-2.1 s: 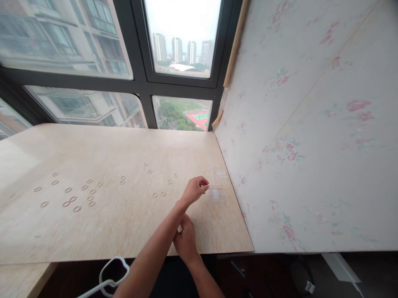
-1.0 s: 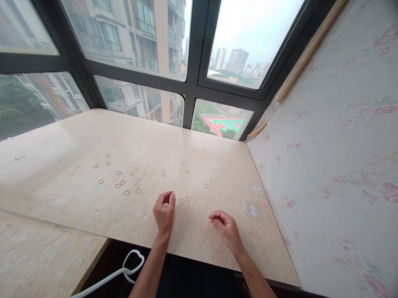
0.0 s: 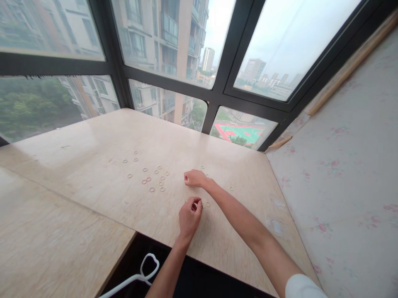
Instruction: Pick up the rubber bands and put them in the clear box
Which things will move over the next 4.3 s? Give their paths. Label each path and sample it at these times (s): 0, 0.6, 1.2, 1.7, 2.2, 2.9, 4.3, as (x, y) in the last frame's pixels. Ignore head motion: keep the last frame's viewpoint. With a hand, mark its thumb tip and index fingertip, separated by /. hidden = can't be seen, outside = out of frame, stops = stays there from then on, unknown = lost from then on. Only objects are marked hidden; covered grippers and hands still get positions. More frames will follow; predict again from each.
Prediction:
yellow rubber band: (205, 187) (235, 201) (283, 220) hidden hidden hidden hidden
yellow rubber band: (162, 178) (162, 178) (162, 178) (162, 178) (162, 178) hidden (283, 214)
left hand: (200, 202)/(201, 202) (202, 201)/(201, 201) (206, 202)/(202, 202) (205, 203)/(202, 202) (190, 189)/(189, 188) (161, 180)/(161, 180) (283, 215)/(282, 216)
right hand: (185, 183)/(186, 182) (234, 206)/(233, 204) (286, 219)/(284, 220) (273, 236)/(268, 235) (260, 240)/(254, 239) (260, 239)/(254, 238) (264, 239)/(258, 237)

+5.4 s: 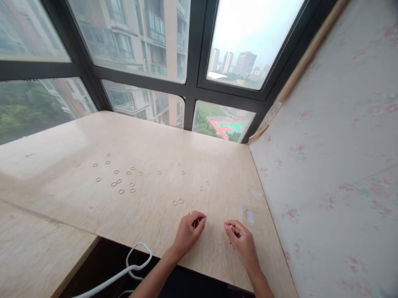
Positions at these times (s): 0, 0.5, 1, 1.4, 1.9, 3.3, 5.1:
olive rubber band: (132, 190) (132, 190) (132, 190) (132, 190) (135, 194) (184, 200) hidden
left hand: (205, 219)/(206, 222) (201, 220)/(197, 227) (200, 220)/(202, 216) (205, 227)/(207, 220) (204, 220)/(208, 221) (208, 225)/(209, 225) (204, 222)/(207, 223)
right hand: (225, 225)/(223, 227) (163, 190)/(164, 193) (135, 193)/(134, 192) (137, 196)/(136, 191) (134, 198)/(137, 197) (185, 203)/(184, 202) unknown

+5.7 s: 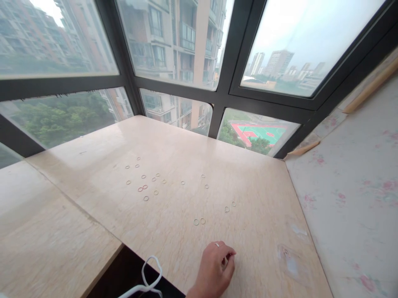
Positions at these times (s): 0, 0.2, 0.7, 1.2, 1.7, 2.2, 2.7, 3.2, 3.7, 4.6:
yellow rubber band: (154, 180) (154, 180) (154, 180) (154, 180) (154, 182) (155, 184) (197, 184) (282, 234) hidden hidden
left hand: (229, 257)/(234, 258) (229, 258)/(235, 258) (231, 253)/(231, 264) (170, 194)/(172, 193) (153, 180)/(153, 182) (153, 185)/(152, 186) (197, 186)/(195, 188) (283, 235)/(281, 234) (290, 242)/(291, 238) (207, 231)/(213, 234)

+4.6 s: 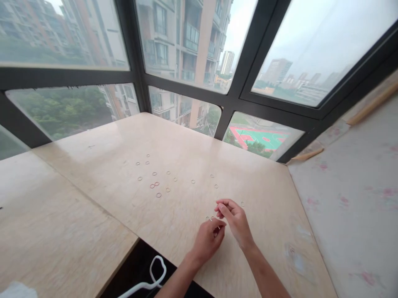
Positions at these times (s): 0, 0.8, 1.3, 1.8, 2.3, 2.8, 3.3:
brown rubber band: (148, 155) (148, 155) (155, 157) (162, 160) (210, 174) (314, 245) hidden
right hand: (220, 203)/(217, 203) (157, 162)/(155, 158) (147, 163)/(147, 161) (167, 161)/(164, 163) (213, 176)/(208, 174) (321, 245)/(317, 246) (317, 255)/(309, 247)

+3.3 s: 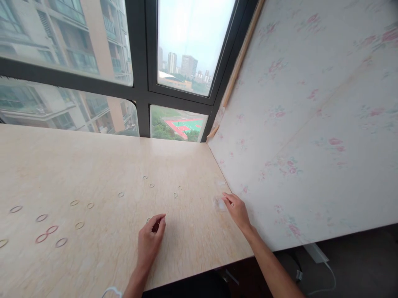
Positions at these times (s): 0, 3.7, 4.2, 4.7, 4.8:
red rubber band: (42, 238) (71, 239) (142, 208) (210, 196) (217, 197)
left hand: (164, 220)/(165, 217) (69, 236)/(69, 238) (139, 207)/(136, 209) (208, 192)/(206, 196) (216, 195)/(215, 198)

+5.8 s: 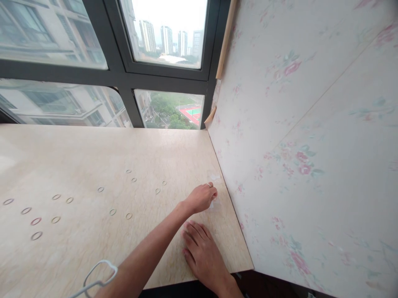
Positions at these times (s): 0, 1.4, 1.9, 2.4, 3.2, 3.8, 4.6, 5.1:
red rubber band: (36, 221) (36, 221) (36, 221) (39, 227) (203, 201) (207, 203) hidden hidden
right hand: (186, 248)/(180, 234) (27, 240)/(25, 234) (28, 229)/(39, 227) (30, 236)/(41, 228) (201, 199)/(204, 200) (215, 196)/(214, 196) unknown

